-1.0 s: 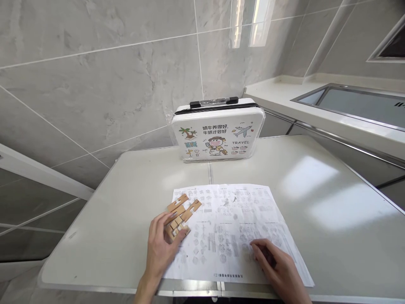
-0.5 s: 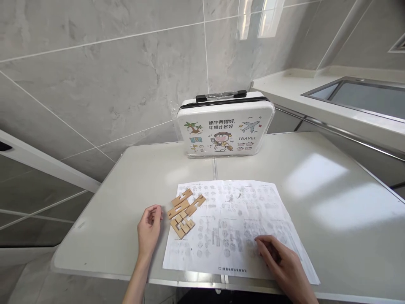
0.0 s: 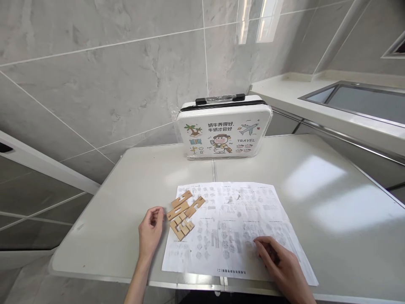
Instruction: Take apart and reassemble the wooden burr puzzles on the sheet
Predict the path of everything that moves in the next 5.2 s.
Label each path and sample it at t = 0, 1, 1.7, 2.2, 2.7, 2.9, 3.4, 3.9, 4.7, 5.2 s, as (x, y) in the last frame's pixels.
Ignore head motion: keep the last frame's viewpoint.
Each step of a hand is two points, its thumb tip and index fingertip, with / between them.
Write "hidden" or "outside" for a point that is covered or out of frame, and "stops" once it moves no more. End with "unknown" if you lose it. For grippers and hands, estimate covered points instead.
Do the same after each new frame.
flat wooden slat with closed slot: (178, 210) (178, 210) (178, 210) (178, 210) (178, 210) (178, 210) (178, 210) (179, 209) (187, 204) (211, 206)
flat notched wooden slat: (193, 208) (193, 208) (193, 208) (193, 208) (193, 208) (193, 208) (193, 208) (193, 208) (199, 202) (202, 198)
left hand: (163, 211)/(163, 210) (163, 211)/(163, 211) (164, 211)/(163, 211) (164, 212)/(164, 212) (165, 214)/(166, 215) (169, 214)/(169, 214) (172, 212)/(171, 213) (172, 213)/(168, 218) (178, 203)/(180, 213) (213, 210)/(215, 214)
right hand: (257, 245)/(255, 248) (257, 245)/(255, 248) (258, 245)/(255, 248) (258, 246)/(255, 249) (256, 246)/(254, 248) (257, 245)/(254, 247) (255, 245)/(254, 247) (253, 244)/(253, 247) (201, 208)/(194, 204) (211, 199)/(210, 201)

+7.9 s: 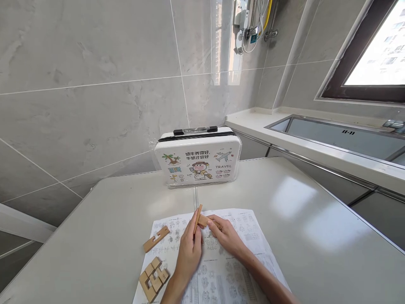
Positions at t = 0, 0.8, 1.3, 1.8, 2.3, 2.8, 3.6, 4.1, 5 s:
flat wooden slat with closed slot: (198, 218) (203, 218) (206, 219) (205, 219) (207, 215) (208, 213) (211, 210) (216, 206) (207, 215)
flat notched wooden slat: (204, 220) (205, 222) (204, 223) (204, 225) (210, 219) (210, 218) (213, 215) (217, 210) (210, 223)
flat notched wooden slat: (156, 239) (156, 239) (156, 239) (156, 239) (156, 239) (156, 240) (205, 233) (207, 230) (197, 221)
left hand: (199, 226)/(198, 208) (202, 228)/(204, 210) (205, 230)/(207, 212) (203, 231)/(206, 213) (195, 231)/(191, 211) (192, 230)/(185, 220) (200, 232)/(204, 219) (206, 234)/(207, 233) (191, 220)/(195, 222)
right hand: (208, 220)/(203, 226) (208, 219)/(208, 231) (208, 218)/(213, 232) (206, 222)/(211, 235) (212, 213)/(209, 224) (214, 212)/(209, 222) (216, 210)/(210, 219) (221, 205)/(215, 215) (209, 217)/(207, 224)

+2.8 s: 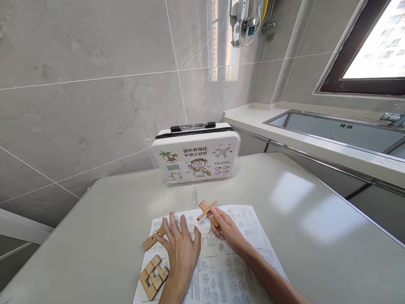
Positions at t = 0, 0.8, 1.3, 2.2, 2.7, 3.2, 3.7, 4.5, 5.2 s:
flat wooden slat with closed slot: (207, 210) (210, 207) (215, 203) (206, 211) (207, 212) (198, 220) (201, 220) (207, 204) (241, 200)
flat notched wooden slat: (209, 215) (212, 212) (217, 207) (209, 220) (209, 222) (206, 228) (207, 227) (208, 208) (241, 201)
flat notched wooden slat: (155, 238) (205, 230) (206, 227) (196, 218) (200, 216) (204, 219) (208, 219) (208, 207) (242, 200)
left hand: (191, 227)/(184, 217) (199, 229)/(204, 216) (205, 231)/(207, 230) (190, 218)/(195, 220) (195, 219)/(198, 220) (198, 220)/(197, 218) (200, 222)/(201, 227) (193, 220)/(192, 213) unknown
right hand: (213, 209)/(208, 219) (215, 207)/(210, 216) (220, 202)/(215, 212) (209, 214)/(206, 221) (208, 217)/(211, 227) (209, 230)/(211, 242) (212, 231)/(213, 242) (212, 214)/(213, 221) (235, 199)/(232, 205)

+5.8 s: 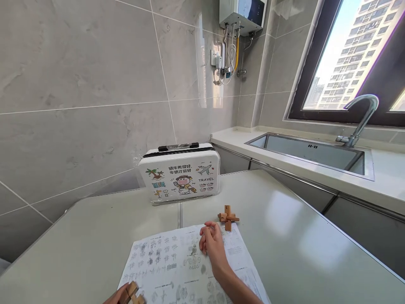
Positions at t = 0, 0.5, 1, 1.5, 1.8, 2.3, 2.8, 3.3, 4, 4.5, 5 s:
short notched wooden block: hidden (164, 265) (175, 246) (178, 251) (172, 241) (177, 243) (183, 247) (173, 237) (175, 240) (178, 244) (179, 248)
short notched wooden block: hidden (170, 258) (179, 240) (179, 250) (179, 250) (179, 250) (179, 250) (179, 250) (179, 243) (182, 240) (177, 245)
short notched wooden block: hidden (176, 252) (191, 232) (196, 226) (193, 228) (181, 241) (182, 243) (172, 233) (174, 234) (177, 238) (176, 245)
right hand: (203, 229)/(207, 227) (187, 238)/(188, 242) (189, 235)/(186, 242) (195, 228)/(196, 237) (194, 230)/(191, 226) (187, 237)/(187, 241) (189, 233)/(193, 245) (190, 233)/(194, 243) (190, 242)/(186, 246) (190, 244)/(186, 242) (188, 249)/(182, 246)

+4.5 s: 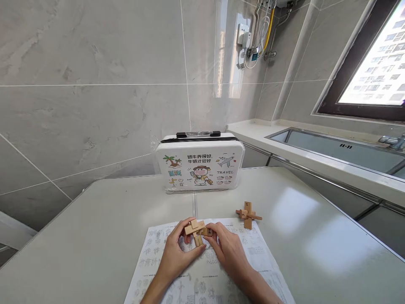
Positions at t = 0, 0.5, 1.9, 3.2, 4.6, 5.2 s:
short notched wooden block: (196, 234) (198, 238) (225, 214) (229, 215) stops
short notched wooden block: (205, 231) (200, 236) (225, 215) (231, 217) stops
short notched wooden block: (194, 227) (194, 234) (224, 213) (228, 215) stops
left hand: (202, 244)/(196, 220) (204, 250)/(202, 224) (181, 225)/(167, 238) (178, 227)/(163, 240) (183, 229)/(167, 240) (186, 230)/(169, 241)
right hand: (208, 235)/(203, 232) (206, 240)/(199, 236) (223, 214)/(221, 223) (217, 223)/(217, 228) (205, 244)/(222, 246) (205, 244)/(222, 246)

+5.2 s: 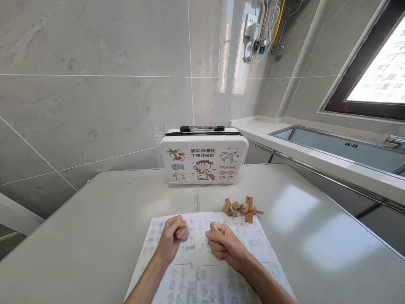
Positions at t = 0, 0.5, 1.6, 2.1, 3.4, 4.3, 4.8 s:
flat wooden slat with closed slot: (249, 209) (249, 209) (249, 209) (249, 209) (249, 209) (245, 203) (221, 216)
flat notched wooden slat: (251, 210) (251, 210) (251, 210) (251, 210) (251, 210) (249, 205) (223, 218)
flat notched wooden slat: (249, 209) (249, 209) (249, 209) (249, 209) (249, 209) (243, 202) (223, 216)
left hand: (188, 221)/(171, 231) (188, 221)/(172, 230) (188, 221)/(172, 230) (188, 220)/(173, 229) (177, 215)/(161, 226) (176, 214)/(161, 226) (200, 224)/(196, 234)
right hand: (207, 233)/(223, 237) (206, 239)/(225, 239) (207, 243)/(225, 238) (205, 239)/(224, 239) (226, 220)/(239, 228) (245, 203)/(242, 213) (211, 229)/(219, 248)

